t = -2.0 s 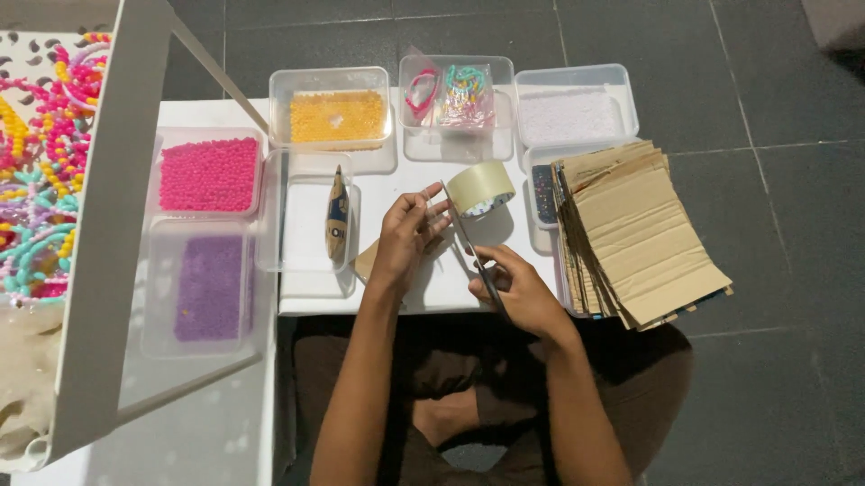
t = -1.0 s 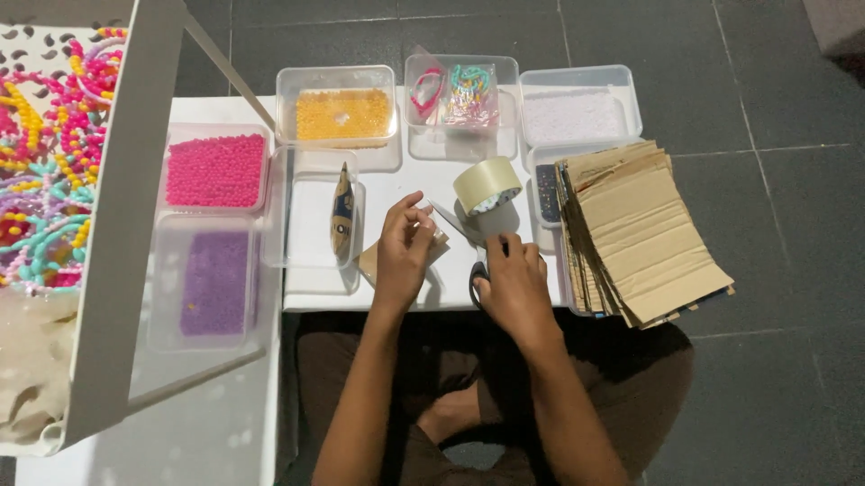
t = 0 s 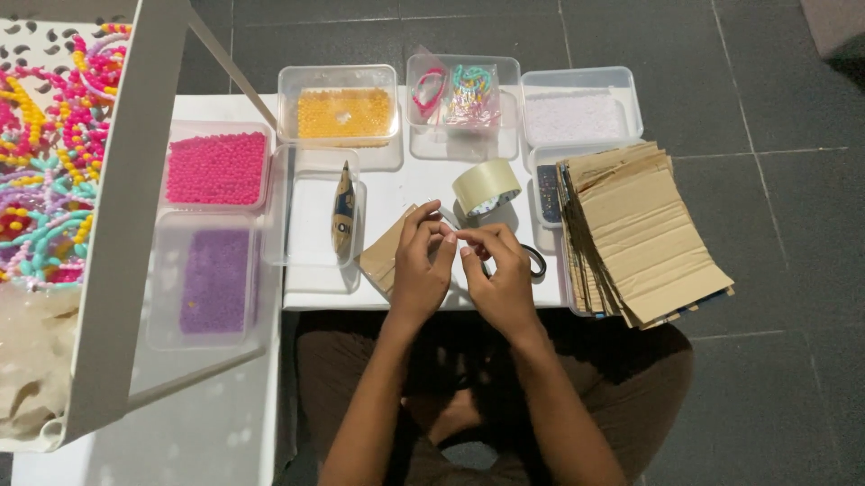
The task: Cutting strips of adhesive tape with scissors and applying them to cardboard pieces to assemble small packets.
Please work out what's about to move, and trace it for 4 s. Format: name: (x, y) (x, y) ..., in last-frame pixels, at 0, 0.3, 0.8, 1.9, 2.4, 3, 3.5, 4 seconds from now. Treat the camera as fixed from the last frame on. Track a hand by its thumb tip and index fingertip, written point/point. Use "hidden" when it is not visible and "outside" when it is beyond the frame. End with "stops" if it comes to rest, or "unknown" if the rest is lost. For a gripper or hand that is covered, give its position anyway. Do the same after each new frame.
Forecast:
plain folded cardboard packet: (387, 254) (387, 254) (415, 241) (438, 243) stops
strip of clear tape: (454, 238) (454, 238) (496, 224) (491, 227) (489, 227) (465, 235) stops
left hand: (454, 236)/(452, 241) (458, 238)/(456, 238) (439, 262)/(407, 214) (462, 273)/(432, 209) (464, 269)/(450, 212) (464, 274)/(456, 209) (471, 275)/(460, 211) (471, 278)/(461, 212)
right hand: (464, 250)/(455, 237) (457, 252)/(454, 234) (470, 239)/(487, 232) (482, 251)/(496, 237) (475, 247)/(500, 233) (460, 250)/(484, 236) stops

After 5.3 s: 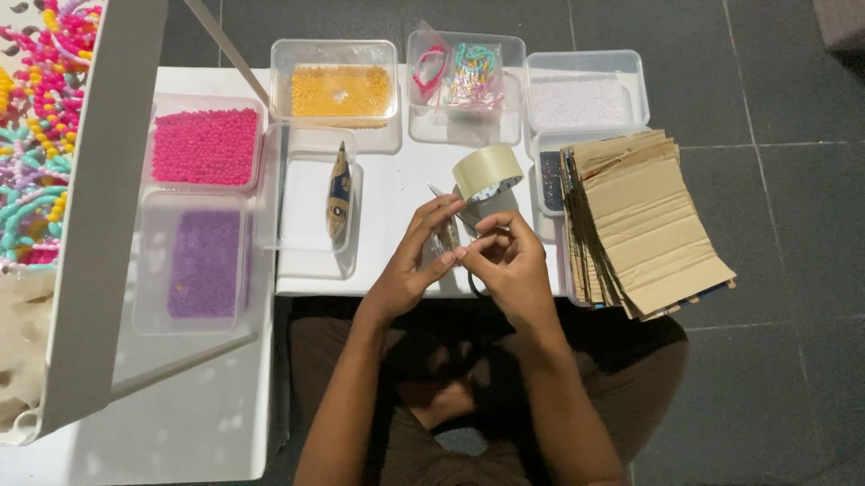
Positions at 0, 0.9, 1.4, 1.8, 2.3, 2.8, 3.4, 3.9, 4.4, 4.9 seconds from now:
left hand: (459, 256)/(463, 204) (458, 234)/(462, 210) (443, 232)/(464, 204) (446, 232)/(463, 205) (460, 245)/(469, 209) (458, 243)/(467, 211) (461, 248)/(469, 215) (463, 248)/(468, 209) (457, 248)/(467, 208) (458, 258)/(461, 207)
right hand: (456, 251)/(479, 231) (460, 251)/(479, 233) (455, 254)/(474, 234) (460, 254)/(475, 235) (472, 242)/(476, 234) (473, 239)/(482, 226) (507, 243)/(501, 222) (447, 270)/(466, 216) (445, 267)/(464, 215) (453, 272)/(466, 212)

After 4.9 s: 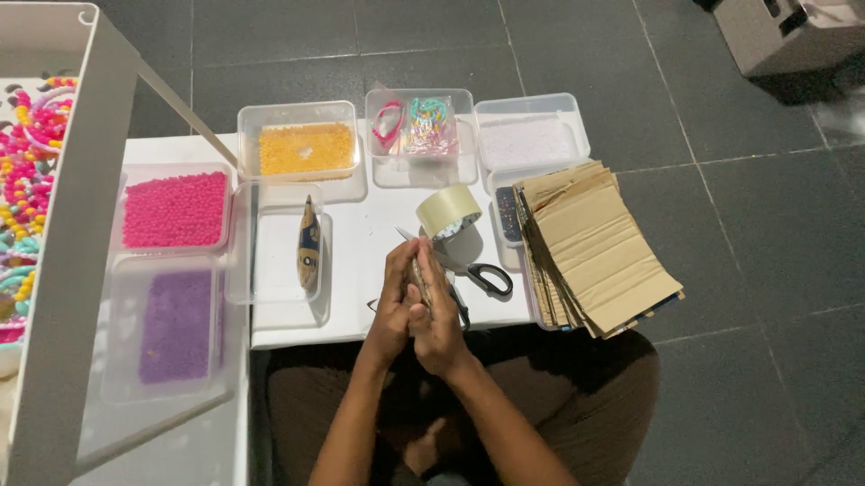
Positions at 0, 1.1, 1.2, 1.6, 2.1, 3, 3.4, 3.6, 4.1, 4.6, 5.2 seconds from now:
plain folded cardboard packet: (418, 277) (410, 280) (406, 280) (405, 281) (407, 282) (407, 276) (404, 277) (399, 278) (402, 274) stops
left hand: (416, 290)/(417, 240) (414, 291)/(408, 241) (417, 304)/(409, 241) (407, 293)/(406, 242) (402, 282)/(408, 244) (397, 277)/(403, 238) (396, 278)/(401, 237) (387, 283)/(393, 238) (397, 296)/(391, 233) (404, 288)/(399, 235) (399, 280)/(399, 238)
right hand: (411, 304)/(421, 245) (414, 315)/(411, 253) (408, 315)/(404, 254) (404, 320)/(406, 255) (407, 312)/(408, 253) (417, 272)/(406, 251) (417, 290)/(402, 252) (407, 296)/(395, 252) (419, 288)/(404, 251) (428, 273)/(414, 248) (413, 308)/(406, 248)

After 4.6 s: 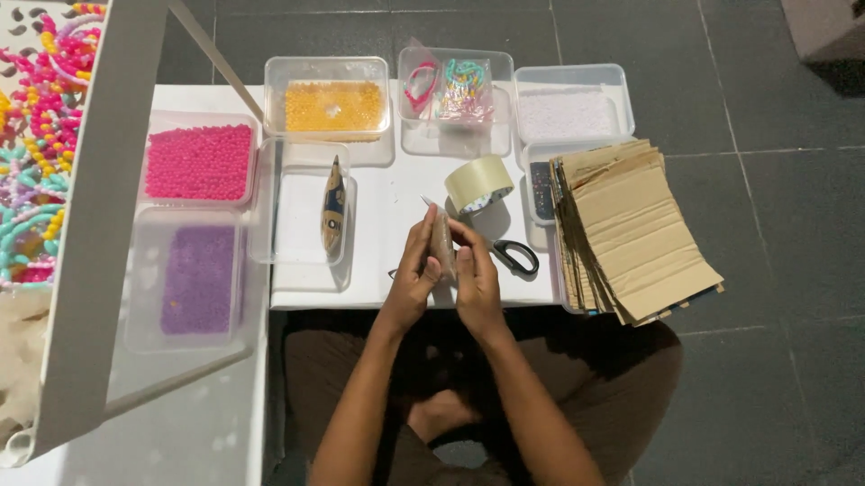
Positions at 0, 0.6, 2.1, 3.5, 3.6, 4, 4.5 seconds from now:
plain folded cardboard packet: (442, 243) (439, 245) (430, 243) (477, 202) (481, 201) (477, 200) (472, 200)
left hand: (437, 261)/(434, 207) (432, 253)/(433, 210) (422, 246)/(429, 233) (448, 234)/(466, 219) (436, 233)/(465, 217) (449, 239)/(461, 236) (422, 225)/(446, 248)
right hand: (463, 248)/(448, 222) (449, 281)/(441, 220) (435, 244)/(435, 234) (500, 223)/(487, 219) (502, 220)/(488, 216) (495, 224)/(485, 219) (496, 218)/(478, 221)

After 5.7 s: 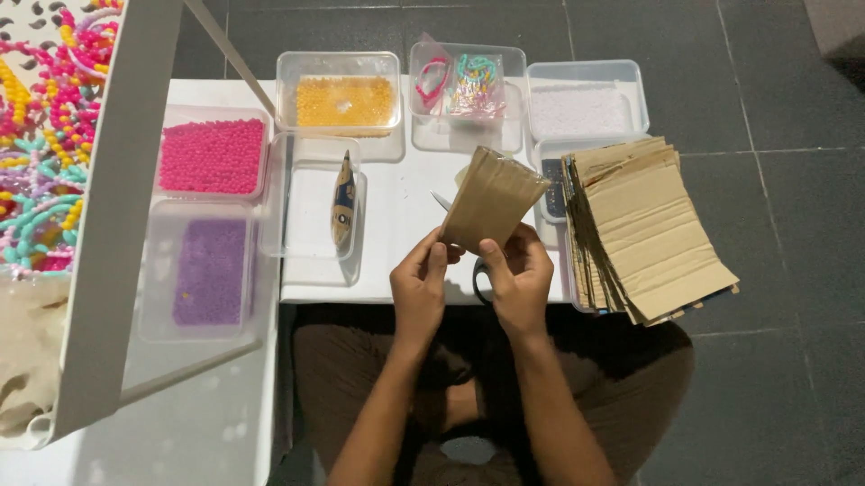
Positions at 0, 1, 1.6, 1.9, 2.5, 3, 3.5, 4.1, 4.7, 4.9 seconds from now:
plain folded cardboard packet: (492, 203) (479, 207) (486, 231) (479, 237) (451, 232) (361, 190) (315, 186) (321, 203) stops
left hand: (442, 243)/(450, 226) (467, 254)/(450, 266) (470, 265)/(463, 279) (450, 261)/(457, 272) (424, 239)/(422, 222) (424, 252)/(430, 251) (424, 253)/(433, 243) (424, 249)/(432, 240) stops
right hand: (485, 242)/(496, 226) (473, 258)/(482, 227) (471, 283)/(480, 263) (468, 289)/(479, 280) (470, 246)/(465, 220) (384, 202)/(361, 183) (325, 191)/(305, 186) (335, 212)/(314, 204) (300, 247)/(309, 213) (306, 255)/(312, 224)

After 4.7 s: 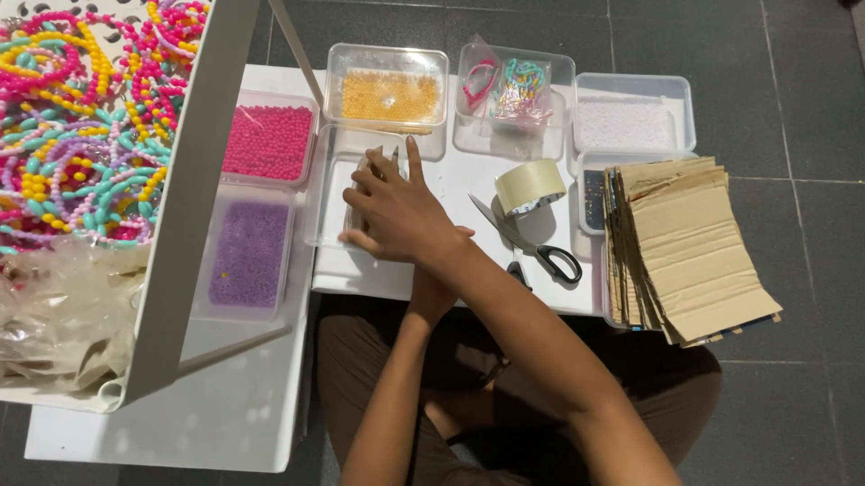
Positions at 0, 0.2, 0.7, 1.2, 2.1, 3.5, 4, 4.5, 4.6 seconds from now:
plain creased cardboard sheet: (701, 266) (701, 266) (701, 266) (710, 257) (692, 254) (470, 233) (472, 234) (464, 240) (467, 242)
left hand: (464, 243)/(470, 235) (466, 242)/(471, 234) (471, 240)/(475, 233) (472, 241)/(479, 235) (475, 243)/(482, 238) (464, 251)/(421, 209) (480, 260)/(458, 212) (486, 264)/(466, 232) (487, 263)/(468, 234)
right hand: (343, 233)/(353, 199) (347, 242)/(355, 210) (410, 223)/(416, 190) (653, 205)/(608, 205) (632, 204)/(608, 194) (506, 247)/(523, 206) (502, 245)/(519, 214) (488, 249)/(501, 223) (491, 239)/(504, 224)

